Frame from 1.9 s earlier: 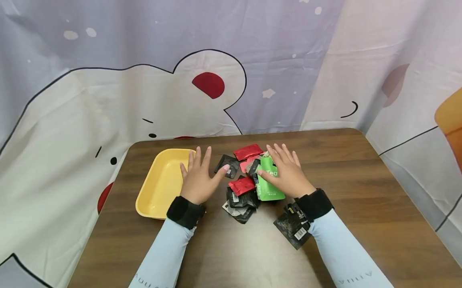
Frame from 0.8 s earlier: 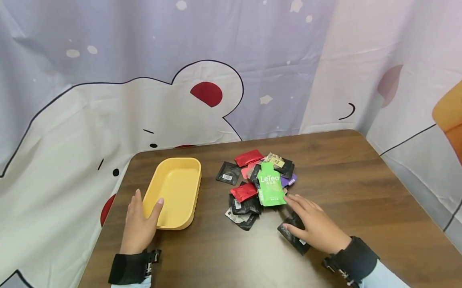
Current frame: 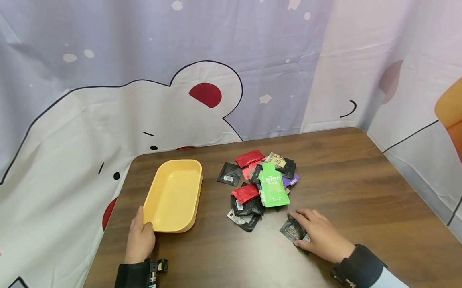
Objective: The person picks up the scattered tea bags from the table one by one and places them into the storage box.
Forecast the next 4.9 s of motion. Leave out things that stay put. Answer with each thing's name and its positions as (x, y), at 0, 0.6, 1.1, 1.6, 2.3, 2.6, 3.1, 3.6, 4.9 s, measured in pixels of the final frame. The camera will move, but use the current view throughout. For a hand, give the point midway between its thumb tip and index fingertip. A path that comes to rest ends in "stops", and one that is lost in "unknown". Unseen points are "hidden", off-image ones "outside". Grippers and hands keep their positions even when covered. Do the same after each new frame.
yellow plastic storage box: (173, 195) (175, 194) (177, 193) (183, 191) (193, 191) stops
black tea bag with barcode: (295, 233) (296, 236) (291, 235) (256, 221) (202, 200) (195, 193) (195, 207) stops
left hand: (141, 215) (142, 216) (146, 215) (158, 213) (172, 210) stops
right hand: (294, 229) (293, 227) (288, 228) (250, 215) (197, 194) (190, 186) (184, 185) (191, 187) (271, 197)

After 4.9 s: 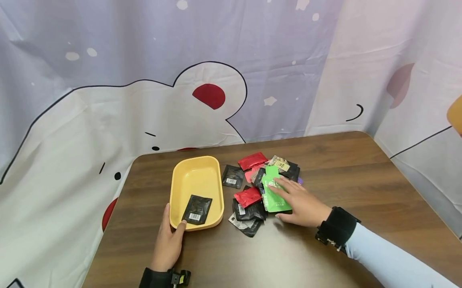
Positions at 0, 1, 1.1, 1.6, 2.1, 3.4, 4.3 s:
green LeTea bag: (275, 190) (274, 188) (274, 188) (269, 178) (230, 181) (199, 196) (199, 196)
right hand: (274, 202) (278, 195) (279, 194) (268, 179) (230, 183) (187, 205) (254, 168)

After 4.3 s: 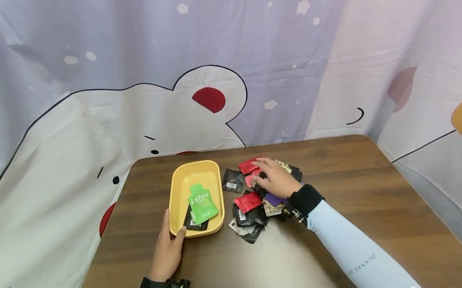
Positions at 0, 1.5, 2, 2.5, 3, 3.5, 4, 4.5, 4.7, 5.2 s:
black tea bag with yellow label: (286, 168) (278, 165) (235, 177) (194, 196) (187, 200) (195, 209) stops
right hand: (254, 171) (280, 166) (233, 180) (194, 198) (187, 201) (186, 203) (224, 191) (272, 183) (289, 181) (297, 186)

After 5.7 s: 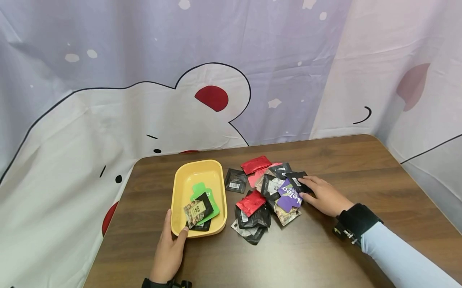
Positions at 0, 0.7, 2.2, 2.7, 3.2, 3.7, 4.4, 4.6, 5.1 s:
black tea bag with barcode: (298, 180) (302, 171) (200, 179) (199, 191) (203, 204) stops
purple LeTea bag: (289, 196) (289, 196) (289, 196) (289, 196) (289, 196) (289, 196) (289, 196) (306, 207) (305, 207)
right hand: (303, 187) (310, 173) (206, 179) (195, 188) (197, 193) (228, 193) (299, 199) (304, 204) (302, 208)

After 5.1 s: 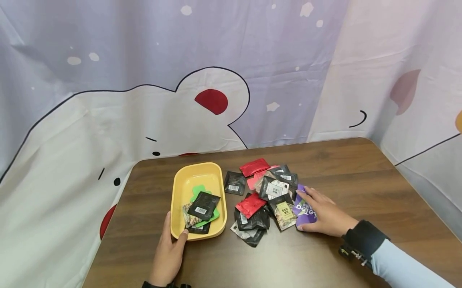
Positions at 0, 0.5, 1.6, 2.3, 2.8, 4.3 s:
purple LeTea bag: (305, 208) (306, 206) (265, 193) (197, 194) (191, 194) (192, 198)
right hand: (300, 210) (303, 206) (262, 195) (193, 197) (188, 196) (249, 190)

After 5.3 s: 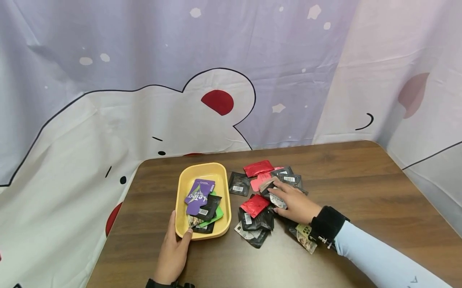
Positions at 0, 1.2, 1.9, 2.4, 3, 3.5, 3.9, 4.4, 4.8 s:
black tea bag with white label: (276, 196) (269, 179) (202, 188) (208, 202) stops
right hand: (274, 200) (268, 181) (201, 189) (190, 193) (203, 194) (245, 187) (273, 193) (275, 201) (278, 199)

